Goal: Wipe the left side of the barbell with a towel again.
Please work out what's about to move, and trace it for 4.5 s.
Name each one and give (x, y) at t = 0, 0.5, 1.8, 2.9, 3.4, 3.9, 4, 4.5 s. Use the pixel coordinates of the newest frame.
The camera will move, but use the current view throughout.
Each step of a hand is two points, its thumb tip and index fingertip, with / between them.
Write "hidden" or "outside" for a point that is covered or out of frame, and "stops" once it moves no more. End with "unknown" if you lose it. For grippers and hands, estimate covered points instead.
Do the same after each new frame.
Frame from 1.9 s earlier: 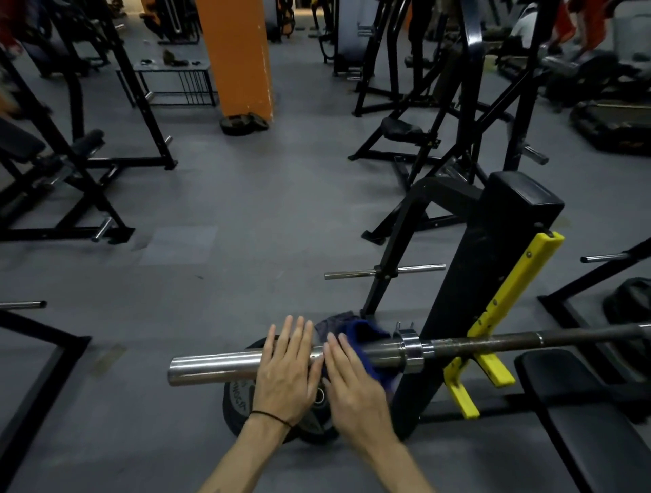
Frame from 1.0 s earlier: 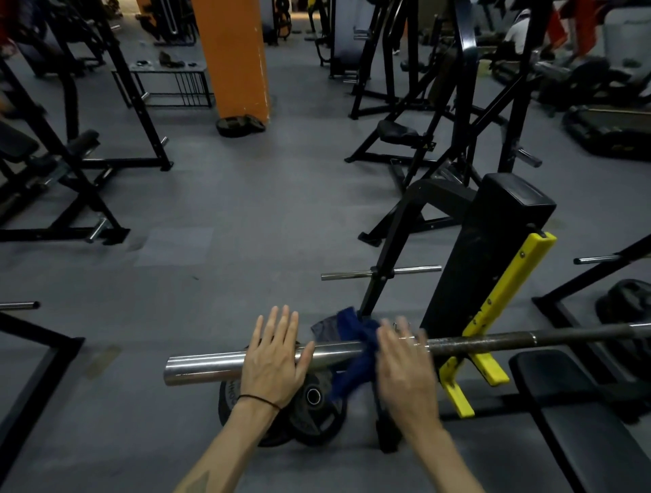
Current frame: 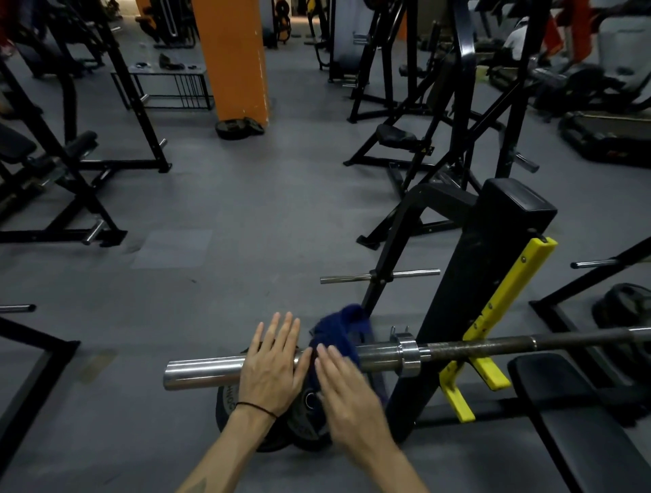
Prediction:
blue towel: (343, 346) (368, 367) (337, 367) (341, 376) (360, 378) (381, 365) (347, 365) (324, 369)
left hand: (307, 346)/(293, 325) (308, 338)/(293, 330) (297, 374)/(292, 345) (304, 377)/(296, 332) (297, 377)/(287, 344) (293, 336)/(280, 354) (289, 342)/(280, 353) (242, 352)/(236, 343)
right hand: (325, 388)/(324, 356) (388, 364)/(392, 337) (356, 385)/(350, 354) (361, 374)/(360, 346) (376, 384)/(380, 357) (322, 376)/(335, 345) (297, 395)/(304, 356) (332, 381)/(342, 344)

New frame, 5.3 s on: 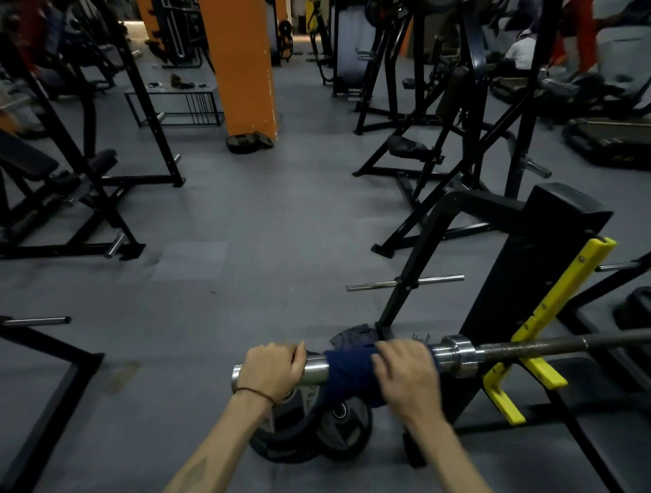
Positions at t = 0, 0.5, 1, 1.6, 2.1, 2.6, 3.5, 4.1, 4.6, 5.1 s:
blue towel: (364, 373) (380, 374) (398, 378) (394, 367) (389, 370) (373, 369) (408, 372) (311, 398) (310, 385) (311, 369)
left hand: (302, 343)/(288, 366) (281, 376)/(276, 357) (290, 371)/(283, 353) (288, 362)/(284, 362) (279, 353)/(278, 360) (273, 363)/(274, 359) (279, 348)/(267, 373) (273, 370)/(272, 352) (262, 377)/(255, 355) (256, 350)/(247, 368)
right hand: (380, 351)/(383, 347) (393, 355)/(399, 343) (412, 352)/(414, 343) (348, 357)/(352, 343) (338, 358)/(343, 346) (332, 362)/(333, 342) (356, 354)/(365, 339) (313, 390)/(317, 354) (342, 373)/(347, 344) (345, 362)/(351, 343)

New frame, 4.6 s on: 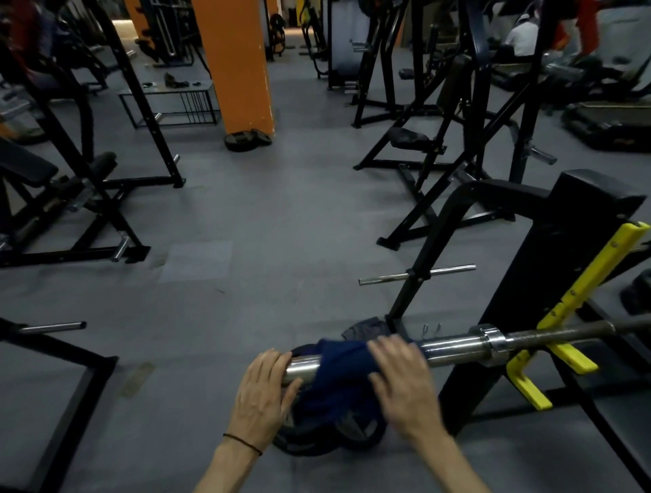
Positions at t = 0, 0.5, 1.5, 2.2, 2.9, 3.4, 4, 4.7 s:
blue towel: (344, 381) (343, 365) (386, 347) (317, 374) (283, 377) (304, 385) (290, 394) (306, 384)
left hand: (296, 375)/(286, 354) (287, 349)/(278, 367) (284, 381)/(273, 351) (277, 349)/(272, 353) (245, 381)/(238, 358) (301, 371)/(298, 348) (329, 360)/(320, 349) (313, 366)/(298, 357)
right hand: (375, 368)/(377, 339) (378, 357)/(381, 338) (364, 369)/(382, 343) (340, 370)/(340, 344) (298, 383)/(295, 354) (345, 385)/(338, 355) (355, 372)/(362, 345) (386, 383)/(380, 345)

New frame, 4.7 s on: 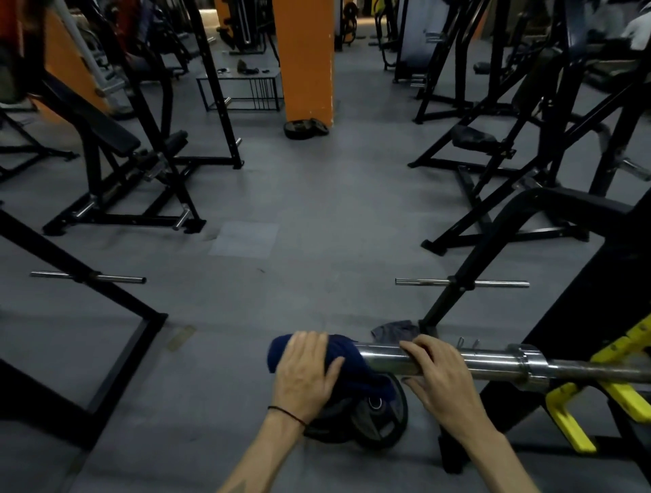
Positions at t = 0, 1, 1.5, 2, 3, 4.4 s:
left hand: (334, 351)/(321, 340) (330, 354)/(316, 336) (321, 346)/(312, 346) (329, 347)/(321, 338) (331, 350)/(317, 339) (311, 336)/(316, 346)
right hand: (406, 383)/(405, 344) (412, 375)/(423, 350) (424, 386)/(427, 341) (425, 375)/(433, 341) (456, 384)/(455, 343) (456, 386)/(458, 348)

